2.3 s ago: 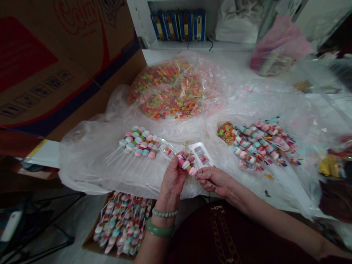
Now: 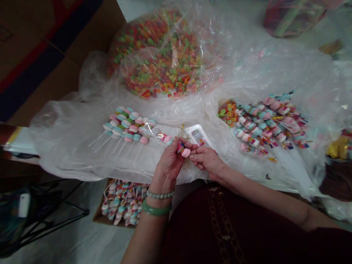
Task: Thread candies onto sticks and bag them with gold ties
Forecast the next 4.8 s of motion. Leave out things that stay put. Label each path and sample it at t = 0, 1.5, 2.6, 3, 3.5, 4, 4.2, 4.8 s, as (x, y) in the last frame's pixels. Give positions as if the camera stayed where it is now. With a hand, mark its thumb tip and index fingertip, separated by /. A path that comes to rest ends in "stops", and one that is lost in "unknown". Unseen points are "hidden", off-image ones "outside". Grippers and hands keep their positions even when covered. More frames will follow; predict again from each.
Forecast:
clear printed candy bag: (165, 139) (163, 139) (164, 142) (168, 139) (164, 144) (166, 143) (167, 144) (165, 147)
left hand: (176, 136)/(184, 142) (175, 135)/(175, 136) (170, 138)/(170, 140) (168, 136)/(173, 138) (167, 137)/(168, 137) (174, 137)/(176, 139) (169, 137)/(175, 139) (170, 141)/(171, 143)
right hand: (188, 157)/(189, 159) (193, 154)/(193, 157) (193, 152)/(193, 155) (192, 154)/(193, 158) (192, 154)/(192, 158) (191, 153)/(190, 158) (192, 152)/(192, 157) (194, 153)/(193, 157)

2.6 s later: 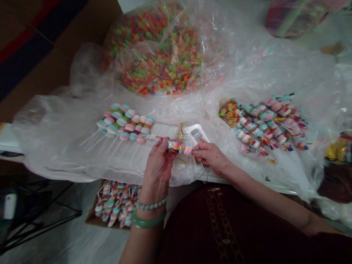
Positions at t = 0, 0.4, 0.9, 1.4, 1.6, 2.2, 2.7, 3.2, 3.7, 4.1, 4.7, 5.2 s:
pastel marshmallow candy skewer: (178, 147) (177, 146) (176, 149) (176, 149) (178, 148) (177, 150) (179, 146) (173, 148) stops
left hand: (168, 138)/(169, 140) (167, 136)/(172, 138) (166, 137)/(167, 137) (172, 137)/(175, 139) (167, 136)/(174, 139) (168, 140)/(169, 143) (166, 135)/(172, 136) (163, 137)/(163, 139) (167, 136)/(172, 136) (164, 133)/(172, 136) stops
right hand: (192, 153)/(193, 156) (192, 155)/(192, 159) (191, 155)/(191, 159) (190, 154)/(189, 159) (192, 153)/(191, 158) (194, 154)/(192, 158) (193, 153)/(191, 157) (196, 157)/(194, 162) (190, 157)/(189, 162) stops

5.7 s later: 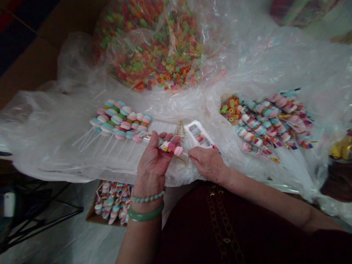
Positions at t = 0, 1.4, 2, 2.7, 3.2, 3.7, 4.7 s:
pastel marshmallow candy skewer: (170, 147) (165, 160) (163, 165) (169, 152) (169, 150) (171, 148) (177, 144)
clear printed candy bag: (159, 143) (153, 155) (150, 162) (156, 148) (154, 143) (157, 140) (162, 137)
left hand: (155, 131)/(163, 134) (150, 142)/(160, 146) (144, 148)/(155, 155) (157, 140)/(167, 144) (158, 140)/(166, 139) (166, 139)/(167, 138) (173, 139)/(179, 141)
right hand: (191, 157)/(189, 160) (188, 171)/(187, 175) (190, 172)/(189, 175) (191, 162)/(189, 167) (190, 163)/(188, 165) (190, 162)/(189, 167) (193, 154)/(193, 161)

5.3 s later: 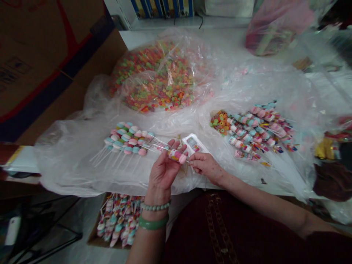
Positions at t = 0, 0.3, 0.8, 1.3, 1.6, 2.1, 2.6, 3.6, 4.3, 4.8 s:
left hand: (168, 147)/(173, 143) (173, 145)/(178, 148) (179, 147)/(182, 149) (162, 148)/(165, 147) (160, 146)/(166, 145) (153, 143)/(159, 142) (170, 141)/(179, 142) (171, 155)/(171, 156) (179, 162)/(179, 159) (177, 159)/(176, 162)

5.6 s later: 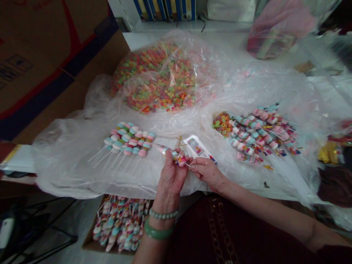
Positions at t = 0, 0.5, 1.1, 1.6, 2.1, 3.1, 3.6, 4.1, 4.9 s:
pastel marshmallow candy skewer: (177, 157) (177, 158) (173, 162) (177, 158) (179, 153) (175, 153) (169, 154) (169, 149) (156, 163)
clear printed candy bag: (172, 154) (171, 155) (169, 160) (172, 154) (176, 151) (173, 152) (166, 153) (169, 146) (156, 161)
left hand: (168, 148)/(178, 150) (176, 149)/(180, 154) (165, 150)/(169, 150) (175, 149)/(180, 151) (188, 155)/(187, 157) (187, 155)/(188, 159) (183, 156)/(185, 152) (179, 161)/(181, 169) (159, 171)/(160, 175)
right hand: (190, 167)/(191, 172) (190, 168)/(189, 172) (193, 171)/(193, 174) (189, 169)/(191, 172) (195, 163)/(194, 168) (194, 168)/(189, 169) (183, 163)/(183, 169) (172, 157)/(170, 153) (184, 159)/(182, 161)

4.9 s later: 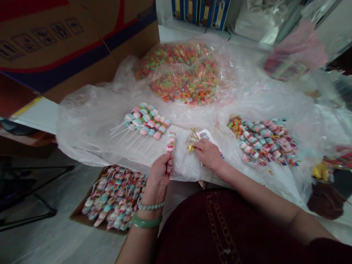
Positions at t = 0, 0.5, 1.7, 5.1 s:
pastel marshmallow candy skewer: (171, 145) (181, 137) (191, 137) hidden
clear printed candy bag: (171, 143) (182, 135) (192, 135) hidden
gold twist tie: (191, 147) (194, 138) (196, 150) hidden
left hand: (173, 153)/(172, 157) (182, 146)/(182, 152) (192, 147)/(188, 150) (194, 154)/(196, 151)
right hand: (195, 148)/(192, 150) (200, 141)/(196, 141) (201, 150)/(203, 152) unknown

